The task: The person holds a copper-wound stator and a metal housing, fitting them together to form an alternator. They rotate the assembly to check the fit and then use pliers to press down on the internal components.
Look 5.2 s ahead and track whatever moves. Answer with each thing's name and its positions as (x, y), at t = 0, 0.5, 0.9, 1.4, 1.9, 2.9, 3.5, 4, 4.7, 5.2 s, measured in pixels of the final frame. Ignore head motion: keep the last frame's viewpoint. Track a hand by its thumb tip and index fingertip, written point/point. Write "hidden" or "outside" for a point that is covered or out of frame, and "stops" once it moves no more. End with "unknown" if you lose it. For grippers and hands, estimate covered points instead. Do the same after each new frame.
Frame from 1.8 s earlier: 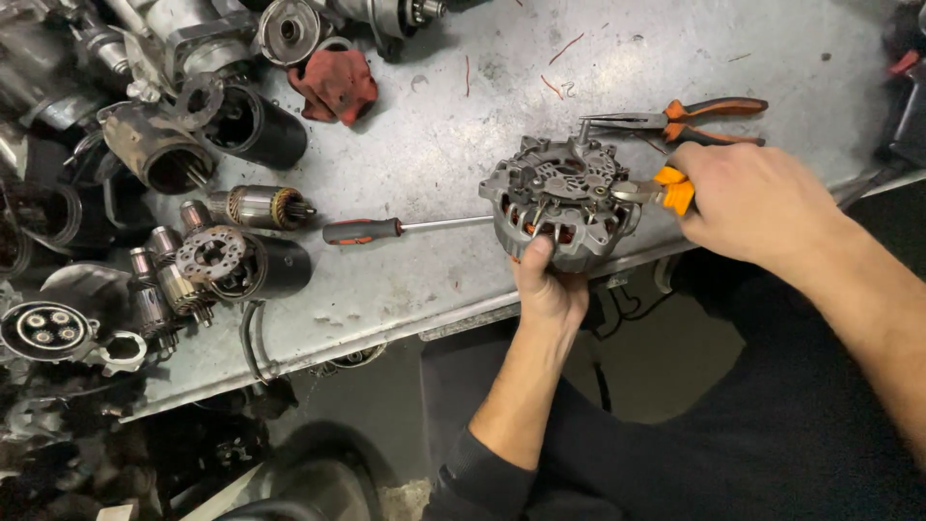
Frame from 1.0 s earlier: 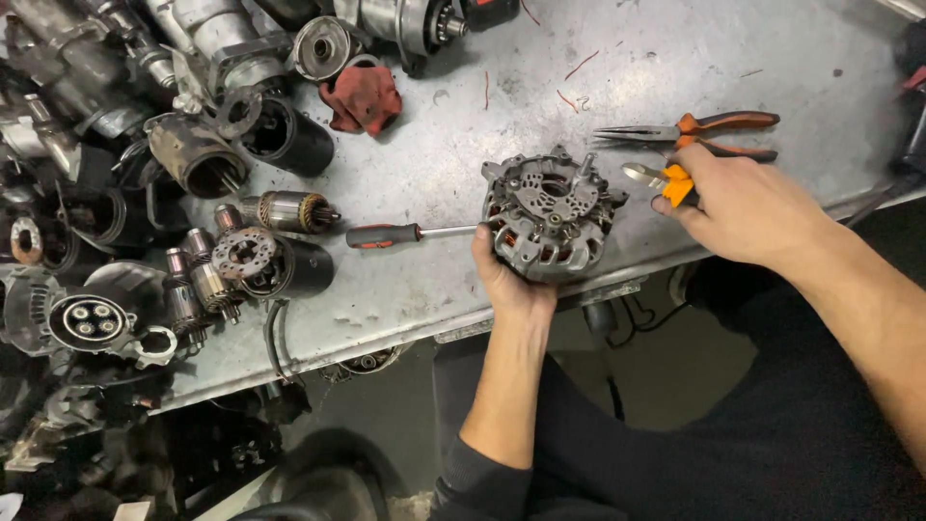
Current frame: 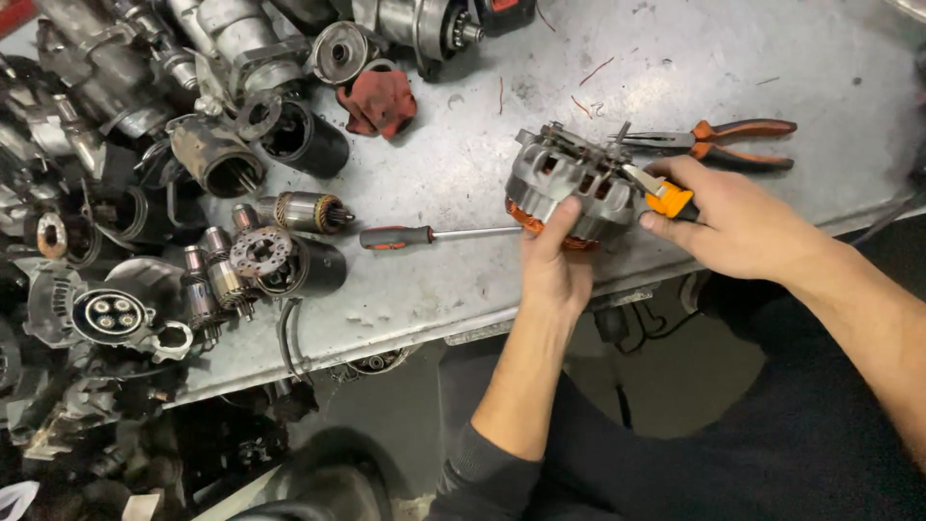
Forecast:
alternator housing with copper-wound stator: (572, 188) (564, 198) (571, 203) (595, 215) (612, 225) (635, 228) (657, 242) (626, 231) (626, 240) (630, 243)
yellow-handled cutting pliers: (664, 195) (659, 201) (669, 207) (696, 204) (753, 217) (742, 227) (746, 229) (779, 225) (752, 242) (762, 250)
left hand: (570, 205)/(559, 174) (606, 218)/(572, 179) (625, 224)/(590, 183) (586, 245)/(587, 200) (639, 249)/(584, 209) (679, 259)/(638, 218) (634, 266)/(636, 222) (693, 264)/(637, 219) (703, 272)/(668, 241) (710, 278)/(682, 253)
right hand: (646, 228)/(658, 180) (633, 231)/(631, 164) (648, 235)/(643, 167) (674, 227)/(655, 168) (746, 239)/(752, 186) (758, 254)/(748, 193) (759, 260)/(754, 200) (780, 248)/(805, 201) (786, 272)/(780, 224) (809, 285)/(813, 255)

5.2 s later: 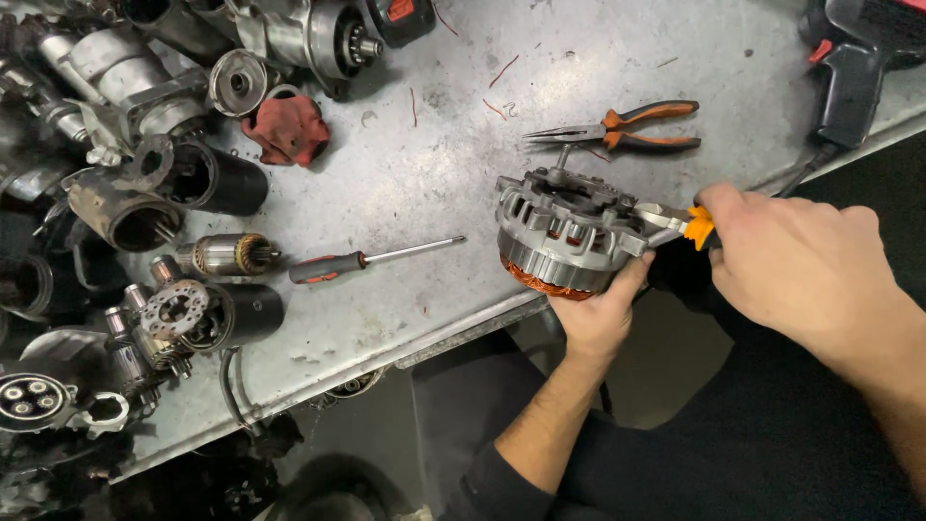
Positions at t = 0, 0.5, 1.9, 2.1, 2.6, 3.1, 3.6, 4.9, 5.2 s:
alternator housing with copper-wound stator: (567, 233) (570, 234) (540, 236) (538, 234) (539, 234) (540, 233) (538, 233) (504, 237) (501, 233)
yellow-handled cutting pliers: (692, 226) (692, 226) (673, 216) (661, 222) (656, 228) (651, 234) (645, 233) (599, 232) (590, 257)
left hand: (648, 259)/(618, 236) (649, 261)/(615, 231) (580, 268)/(532, 224) (581, 272)/(532, 226) (580, 270)/(530, 221) (582, 267)/(529, 217) (581, 265)/(534, 219) (471, 272)/(498, 232) (471, 270)/(497, 230)
right hand: (739, 255)/(740, 225) (743, 254)/(739, 228) (662, 240)/(693, 209) (688, 243)/(679, 200) (685, 249)/(672, 204) (641, 260)/(659, 228) (628, 251)/(658, 232) (625, 255)/(613, 201) (610, 274)/(570, 212)

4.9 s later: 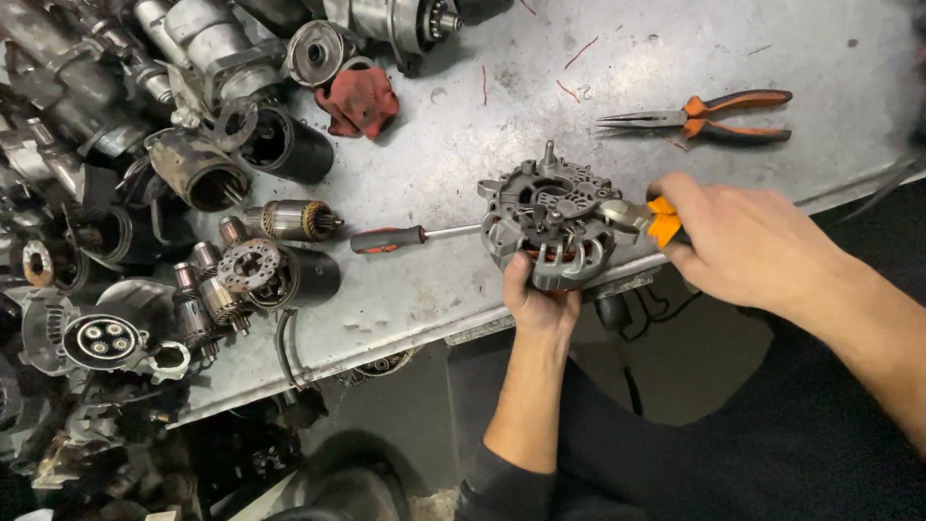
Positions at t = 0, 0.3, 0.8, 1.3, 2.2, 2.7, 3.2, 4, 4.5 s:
yellow-handled cutting pliers: (655, 221) (646, 246) (630, 278) (648, 259) (675, 214) (670, 215) (671, 212) (666, 211) (673, 218)
left hand: (519, 256)/(546, 218) (519, 254)/(546, 216) (524, 254)/(553, 217) (526, 249)/(549, 214) (525, 254)/(542, 212) (529, 254)/(544, 212) (532, 253)/(547, 213) (539, 253)/(541, 207) (541, 251)/(541, 203)
right hand: (681, 245)/(672, 191) (665, 264)/(628, 199) (636, 288)/(573, 224) (644, 283)/(584, 217) (679, 237)/(681, 186) (708, 239)/(682, 189) (712, 239)/(683, 178) (717, 223)/(691, 184) (683, 239)/(693, 199)

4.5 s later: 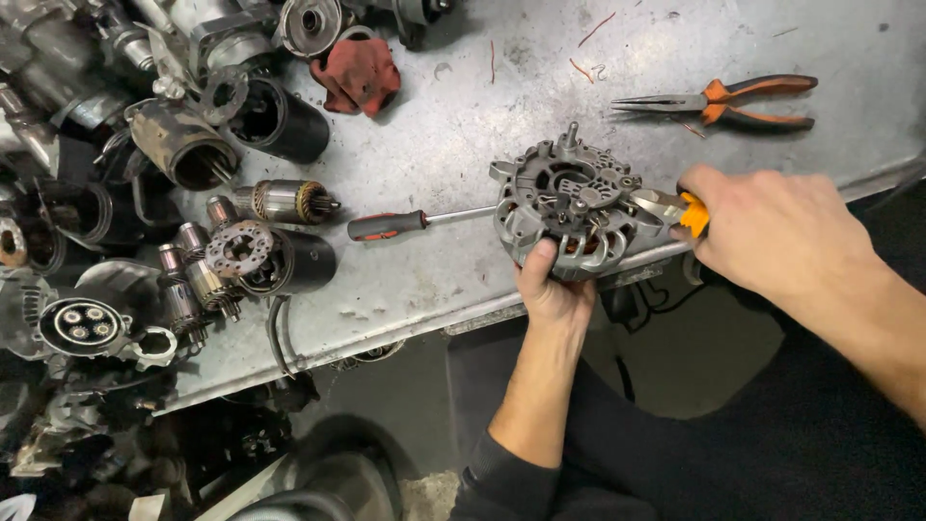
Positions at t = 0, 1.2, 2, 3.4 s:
alternator housing with copper-wound stator: (569, 207) (542, 209) (541, 215) (673, 319)
yellow-handled cutting pliers: (686, 213) (696, 189) (671, 172) (853, 325)
left hand: (550, 244)/(548, 193) (464, 223)/(501, 183) (453, 232)/(498, 177) (523, 360)/(654, 259)
right hand: (696, 235)/(708, 194) (675, 219)/(702, 172) (657, 191)/(677, 145) (857, 352)/(746, 233)

